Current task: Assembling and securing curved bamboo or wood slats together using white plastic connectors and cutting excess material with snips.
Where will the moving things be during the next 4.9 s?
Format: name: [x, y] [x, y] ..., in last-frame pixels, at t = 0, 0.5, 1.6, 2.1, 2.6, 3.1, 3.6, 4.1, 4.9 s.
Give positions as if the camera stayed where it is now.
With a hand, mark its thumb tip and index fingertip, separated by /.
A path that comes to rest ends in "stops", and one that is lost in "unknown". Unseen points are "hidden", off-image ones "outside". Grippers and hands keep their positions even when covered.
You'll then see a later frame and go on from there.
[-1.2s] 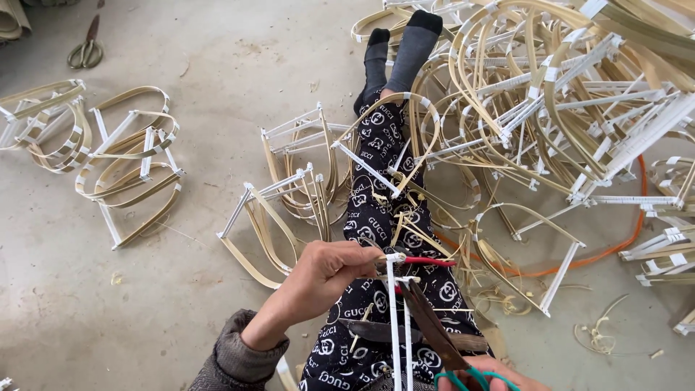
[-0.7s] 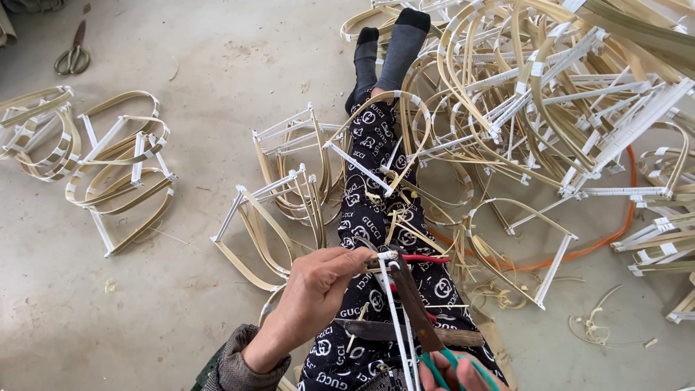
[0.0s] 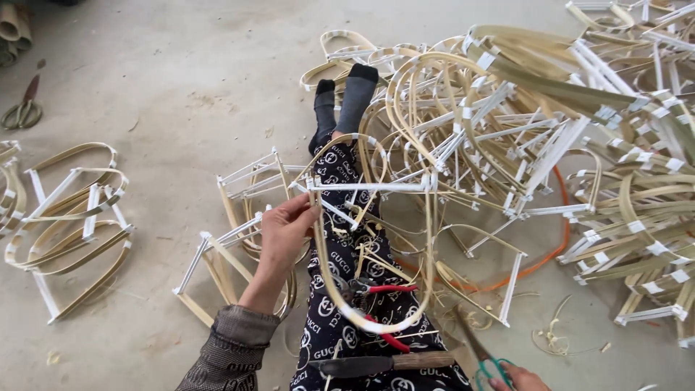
red-handled pruning snips: [367, 316] [367, 316] [363, 296] [401, 291] [396, 293] [359, 265] [433, 267] [368, 306] [366, 333]
U-shaped bamboo frame with white crossbar: [371, 250] [435, 195] hidden hidden hidden hidden hidden hidden hidden
U-shaped bamboo frame with white crossbar: [215, 282] [215, 282] [211, 343] [330, 367] [305, 354] [357, 336] [292, 356] [270, 350] hidden
left hand: [317, 210]/[317, 195] [289, 240]/[285, 222] [128, 331]/[112, 309] [312, 320]/[324, 308] [260, 297]/[261, 272] [324, 318]/[333, 291] [316, 301]/[322, 284] [263, 280]/[273, 272] [226, 291]/[216, 283]
right hand: [492, 372]/[500, 354] [489, 221]/[482, 199] [378, 317]/[368, 284] [385, 290]/[381, 261] [373, 333]/[361, 292] [337, 309]/[337, 297] [397, 283]/[399, 245] [360, 319]/[358, 266] unknown

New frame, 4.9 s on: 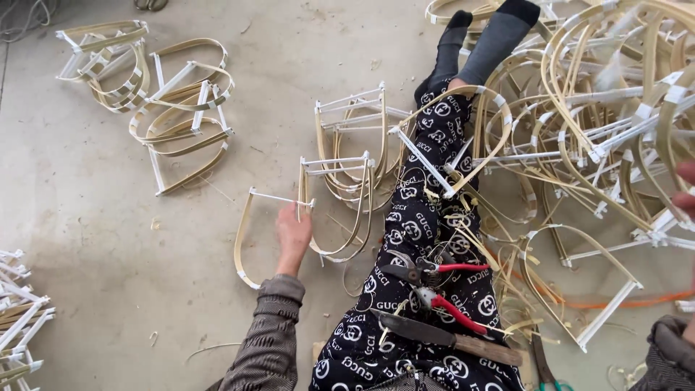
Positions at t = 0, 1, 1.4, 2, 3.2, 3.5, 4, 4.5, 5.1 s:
red-handled pruning snips: [428, 296] [465, 279] [450, 307] [449, 320] [459, 244] [474, 262] [495, 281] [475, 305] [435, 290]
U-shaped bamboo frame with white crossbar: [269, 237] [364, 325] [407, 339] [405, 345] [409, 302] [426, 314] [431, 319] [433, 325] [321, 282]
left hand: [305, 211]/[298, 202] [371, 271]/[386, 257] [405, 293]/[420, 280] [406, 306]/[422, 298] [400, 268]/[415, 239] [435, 265]/[450, 259] [425, 277]/[439, 266] [424, 286]/[440, 278] [329, 207]/[334, 197]

